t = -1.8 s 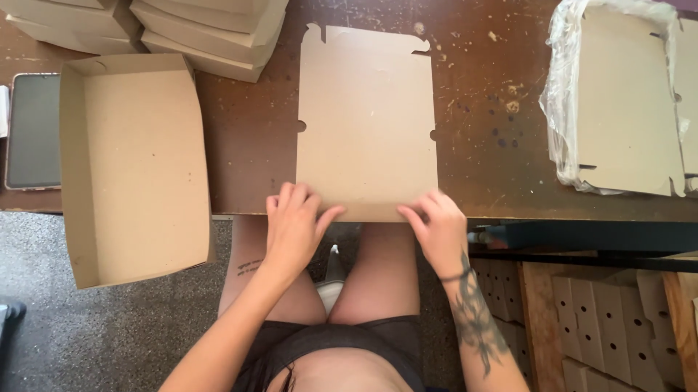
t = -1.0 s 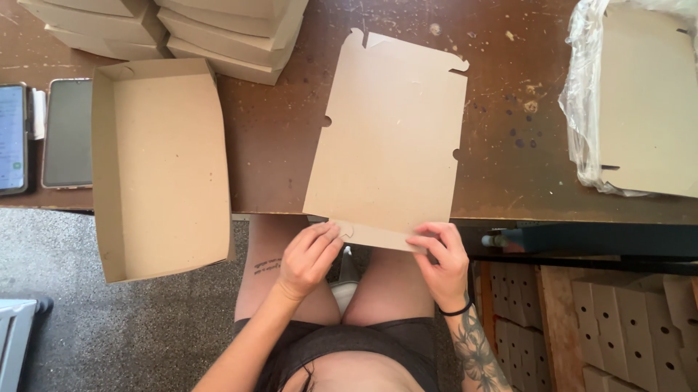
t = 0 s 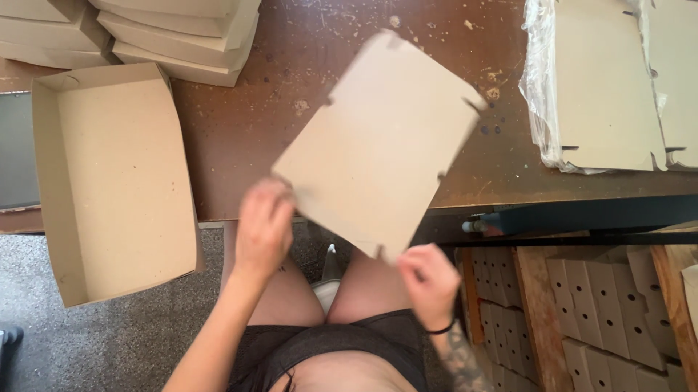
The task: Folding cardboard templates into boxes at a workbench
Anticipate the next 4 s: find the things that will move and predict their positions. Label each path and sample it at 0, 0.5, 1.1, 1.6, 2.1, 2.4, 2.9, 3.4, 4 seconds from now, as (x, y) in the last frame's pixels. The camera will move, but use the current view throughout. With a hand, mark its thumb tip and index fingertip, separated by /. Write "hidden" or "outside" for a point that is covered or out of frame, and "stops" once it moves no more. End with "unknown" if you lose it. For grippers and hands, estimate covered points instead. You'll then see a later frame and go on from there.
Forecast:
cardboard box lid template with thumb notches: (380, 147) (391, 141) (377, 158) (375, 148) (350, 141) (350, 141) (364, 157) (373, 159) (358, 116)
left hand: (280, 205)/(290, 199) (318, 231)/(329, 194) (299, 215)/(293, 207) (317, 186)/(302, 174) (364, 206)/(355, 204) (365, 204)/(355, 204) (352, 216)/(361, 220) (343, 274)/(336, 241) (326, 195)/(305, 197)
right hand: (400, 257)/(400, 262) (362, 255)/(353, 244) (428, 215)/(428, 215) (422, 190)/(435, 193) (428, 233)/(441, 224) (439, 228)/(441, 223) (479, 200)/(473, 200) (381, 275)/(387, 246) (381, 193)/(398, 192)

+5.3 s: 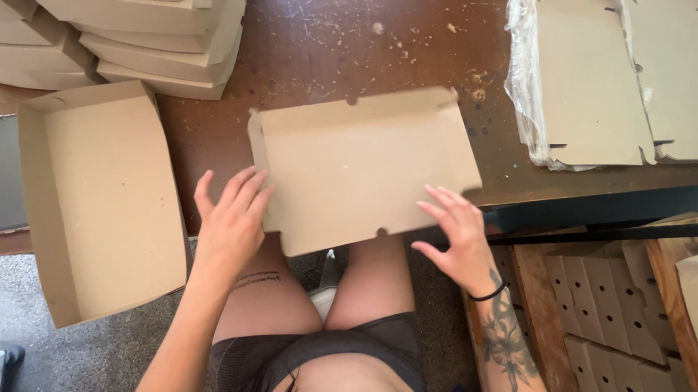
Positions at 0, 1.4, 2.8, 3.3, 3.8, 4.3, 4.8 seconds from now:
cardboard box lid template with thumb notches: (365, 169) (361, 133) (364, 126) (357, 153) (351, 148) (372, 165) (350, 166)
left hand: (253, 208)/(269, 191) (371, 273)/(386, 249) (347, 237)/(353, 232) (413, 250)/(397, 246) (418, 227)/(409, 227) (351, 221)/(349, 217) (347, 294)/(357, 256)
right hand: (411, 241)/(419, 203) (381, 247)/(380, 226) (436, 210)/(435, 205) (436, 254)/(432, 251) (424, 236)/(424, 238) (481, 202)/(478, 198) (398, 257)/(392, 234)

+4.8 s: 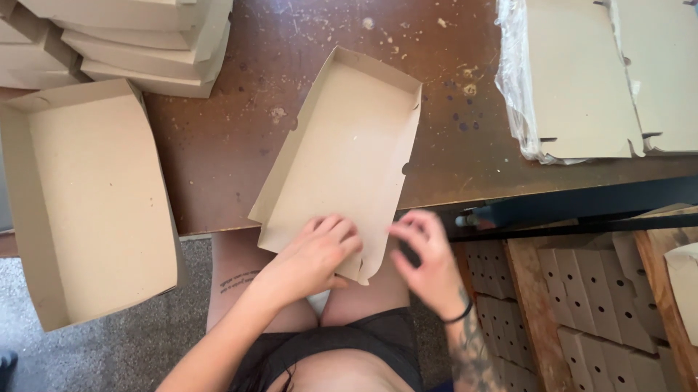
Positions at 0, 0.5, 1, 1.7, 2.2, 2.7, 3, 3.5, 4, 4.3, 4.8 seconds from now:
cardboard box lid template with thumb notches: (344, 161) (342, 138) (333, 129) (354, 125) (354, 132) (345, 135) (343, 131) (336, 131) (327, 148) (343, 144) (553, 95)
folded cardboard base tray: (89, 203) (89, 203) (89, 203) (89, 203) (89, 203) (89, 203) (89, 203) (89, 203) (89, 203) (101, 206) (296, 195)
left hand: (342, 290)/(352, 251) (364, 229)/(357, 228) (363, 218)/(357, 221) (282, 225)/(315, 204) (360, 220)/(358, 216) (389, 207)/(381, 207) (389, 208)/(380, 208) (381, 212)/(373, 211) (148, 291)/(109, 270) (132, 314)/(130, 316) (272, 298)/(281, 296)
right hand: (393, 252)/(386, 228) (391, 236)/(391, 236) (372, 223)/(376, 228) (412, 209)/(411, 210) (413, 211)/(416, 201) (421, 231)/(420, 232) (413, 221)/(413, 222) (393, 216)/(397, 221) (338, 221)/(348, 200) (348, 203)/(349, 194) (555, 230)/(573, 264)

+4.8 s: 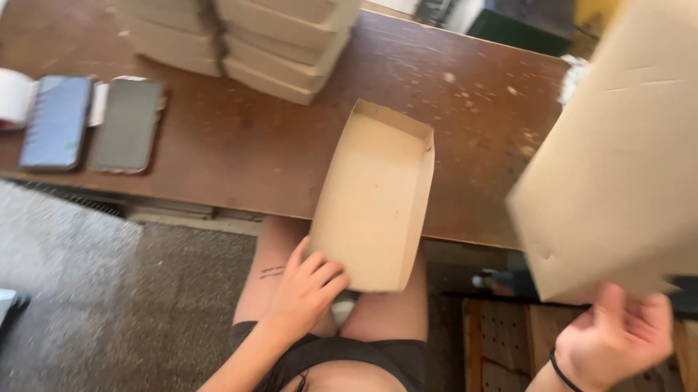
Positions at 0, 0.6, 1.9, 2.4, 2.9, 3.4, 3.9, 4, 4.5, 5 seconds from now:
cardboard box lid template with thumb notches: (622, 163) (474, 151) (430, 188) (435, 185) (454, 184) (422, 199) (383, 229) (350, 202) hidden outside
folded cardboard base tray: (373, 198) (427, 189) hidden (414, 194) (429, 194) hidden hidden hidden hidden hidden
left hand: (332, 282)/(340, 282) (404, 224)/(392, 170) (388, 254)/(353, 202) (377, 265)/(359, 219) (406, 261)/(407, 232) (383, 230)/(355, 184) (338, 219)/(302, 162) (294, 194)/(246, 139) unknown
right hand: (606, 283)/(620, 318) (505, 222)/(500, 213) (455, 260)/(458, 243) (453, 254)/(436, 243) (463, 259)/(437, 250) (420, 280)/(431, 255) (418, 255)/(429, 223) (392, 260)/(437, 200) unknown

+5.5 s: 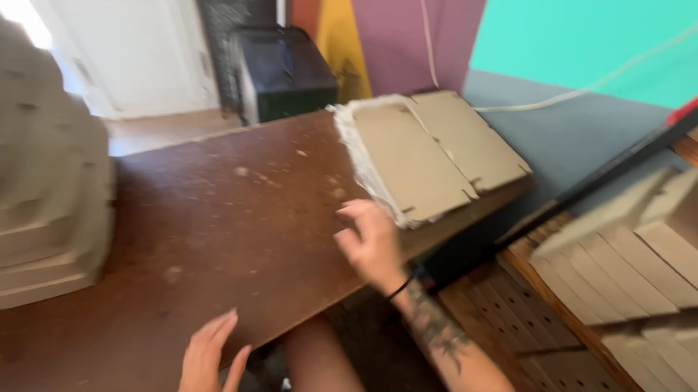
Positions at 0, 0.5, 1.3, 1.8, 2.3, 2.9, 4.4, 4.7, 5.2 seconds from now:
cardboard box template with straight sides: (410, 161) (410, 161) (410, 161) (405, 156) (304, 275) (199, 291) (201, 286) (200, 281) (190, 298)
left hand: (247, 350)/(234, 317) (267, 324)/(257, 305) (272, 326)/(263, 310) (272, 328)/(263, 313) (258, 352)/(259, 322) outside/(206, 390) outside outside (256, 379)/(263, 359)
right hand: (341, 234)/(340, 214) (412, 218)/(408, 201) (419, 222)/(412, 210) (419, 207)/(414, 206) (288, 368)/(291, 360) (282, 356)/(270, 346) (306, 339)/(292, 326) (291, 327)/(301, 328) (281, 367)/(283, 371)

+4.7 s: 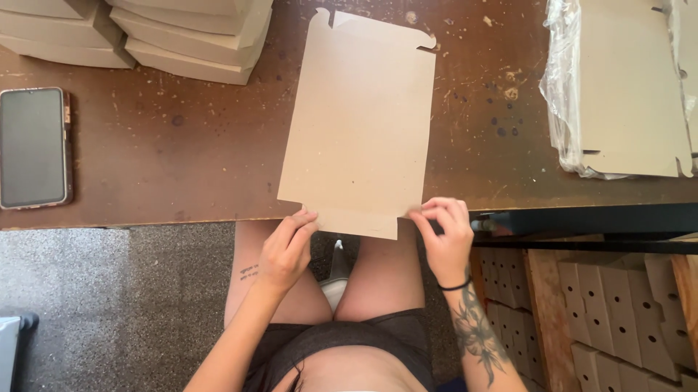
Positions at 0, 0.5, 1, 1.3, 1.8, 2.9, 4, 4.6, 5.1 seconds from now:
cardboard box template with straight sides: (360, 123) (347, 136) (339, 169) (331, 155) (328, 148) (319, 155) (392, 174) (347, 116) (347, 116)
left hand: (310, 222)/(317, 224) (370, 241)/(382, 227) (273, 260)/(270, 261) (257, 234)/(260, 210) (261, 211)/(253, 208) (345, 218)/(338, 218) (300, 224)/(339, 207) (320, 227)/(327, 205) (316, 228)/(307, 215)
right hand: (412, 212)/(421, 218) (390, 242)/(391, 247) (410, 228)/(405, 204) (399, 213)/(397, 194) (402, 197)/(400, 192) (416, 236)/(422, 217) (391, 295)/(407, 254) (391, 220)/(398, 190) (386, 210)/(389, 212)

